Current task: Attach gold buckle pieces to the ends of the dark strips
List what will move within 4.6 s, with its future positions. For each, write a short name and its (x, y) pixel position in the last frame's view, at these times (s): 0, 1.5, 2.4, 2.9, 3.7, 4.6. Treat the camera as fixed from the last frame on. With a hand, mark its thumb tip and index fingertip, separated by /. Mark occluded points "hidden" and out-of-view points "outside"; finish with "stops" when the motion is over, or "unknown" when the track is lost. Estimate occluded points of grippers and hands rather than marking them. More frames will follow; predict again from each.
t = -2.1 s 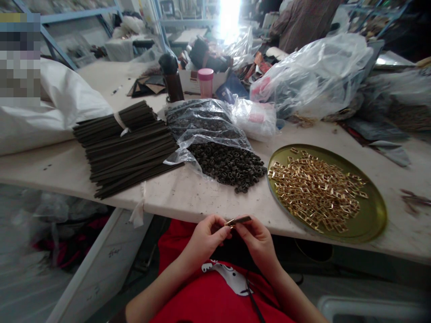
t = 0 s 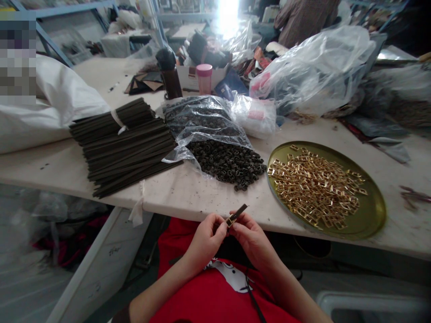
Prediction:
dark strip: (234, 216) (237, 215) (236, 216) (236, 219) (233, 218) (227, 227)
right hand: (233, 225)/(233, 214) (235, 219)/(233, 219) (230, 222)/(229, 218) (229, 224)/(229, 218) (232, 221)/(231, 222) (230, 232)/(224, 228)

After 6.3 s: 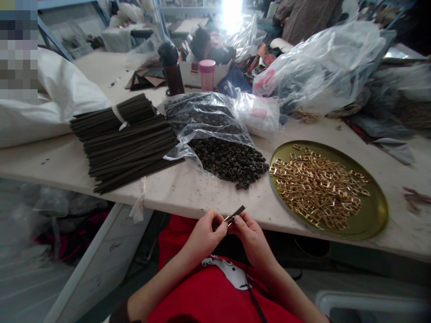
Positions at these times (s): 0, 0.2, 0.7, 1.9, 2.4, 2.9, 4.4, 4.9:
left hand: (225, 223)/(223, 226) (228, 226)/(227, 227) (233, 226)/(228, 227) (234, 227)/(229, 232) (231, 224)/(227, 230) (233, 225)/(229, 232) (228, 224)/(228, 228) (231, 223)/(228, 228)
right hand: (235, 217)/(231, 219) (237, 215)/(232, 219) (233, 219)/(230, 221) (233, 220)/(230, 223) (230, 222)/(231, 224) (234, 220)/(232, 225) (233, 224)/(236, 229) (233, 222)/(236, 223)

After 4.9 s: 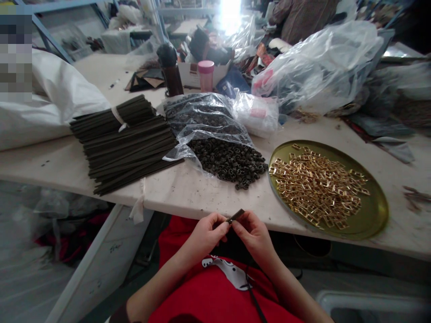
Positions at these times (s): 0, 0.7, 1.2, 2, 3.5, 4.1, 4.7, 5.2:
dark strip: (235, 217) (234, 218) (234, 215) (228, 221) (228, 227) (233, 215) (228, 219) (216, 212)
gold buckle: (229, 221) (228, 221) (229, 224) (223, 236) (220, 236) (228, 223) (225, 225) (222, 225)
left hand: (231, 224)/(228, 228) (227, 223)/(230, 225) (225, 220)/(228, 218) (224, 223)/(223, 226) (222, 244)/(222, 233) (227, 227)/(233, 222) (224, 231)/(223, 234) (211, 219)/(216, 219)
right hand: (233, 222)/(236, 223) (229, 223)/(228, 222) (232, 217)/(231, 218) (224, 230)/(222, 232) (224, 231)/(223, 231) (234, 223)/(232, 222) (227, 228)/(230, 233) (248, 226)/(256, 243)

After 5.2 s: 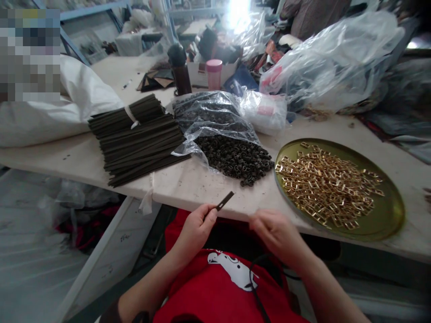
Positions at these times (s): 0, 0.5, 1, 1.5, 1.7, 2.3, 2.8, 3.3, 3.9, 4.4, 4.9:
dark strip: (221, 205) (229, 210) (232, 210) (231, 208) (231, 209) (235, 211) (236, 209) (235, 209) (233, 216) (234, 218) (241, 209)
gold buckle: (227, 217) (223, 217) (226, 217) (225, 216) (225, 216) (231, 215) (233, 214) (232, 215) (243, 208) (244, 210) (235, 215)
left hand: (216, 210)/(220, 211) (224, 226)/(231, 207) (226, 224)/(230, 206) (227, 223)/(230, 207) (228, 224)/(231, 207) (229, 222)/(236, 226) (231, 221)/(236, 220) (231, 218)/(234, 218) (227, 221)/(234, 222) (230, 223)/(236, 224) (231, 218)/(234, 220)
right hand: (252, 218)/(260, 235) (234, 206)/(235, 214) (233, 209)/(232, 211) (229, 218)/(230, 220) (228, 219)/(229, 222) (233, 215)/(234, 218) (236, 212)/(237, 216) (234, 214)/(235, 218) (247, 205)/(244, 209) (246, 205)/(246, 211) (237, 211)/(236, 209)

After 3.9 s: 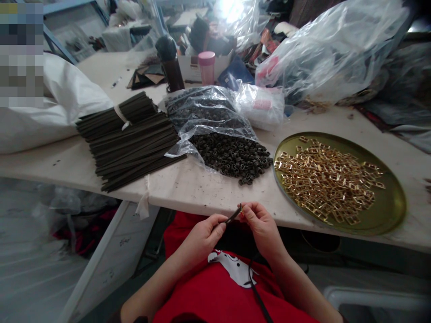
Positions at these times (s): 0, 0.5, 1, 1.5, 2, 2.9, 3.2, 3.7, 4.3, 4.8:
dark strip: (230, 219) (232, 221) (239, 211) (235, 211) (234, 211) (234, 213) (232, 211) (231, 209) (231, 210) (232, 213)
gold buckle: (240, 210) (241, 213) (232, 218) (229, 217) (229, 217) (228, 219) (226, 217) stops
left hand: (225, 225)/(232, 225) (227, 226)/(234, 226) (229, 221)/(232, 223) (230, 222)/(229, 222) (229, 220)/(227, 224) (225, 219)/(225, 225) (224, 219)/(225, 222) stops
right hand: (244, 207)/(242, 210) (244, 207)/(244, 213) (234, 214)/(233, 211) (230, 218)/(230, 214) (232, 215)/(229, 215) (232, 218)/(227, 217) (228, 216)/(226, 216) (226, 216)/(226, 212) stops

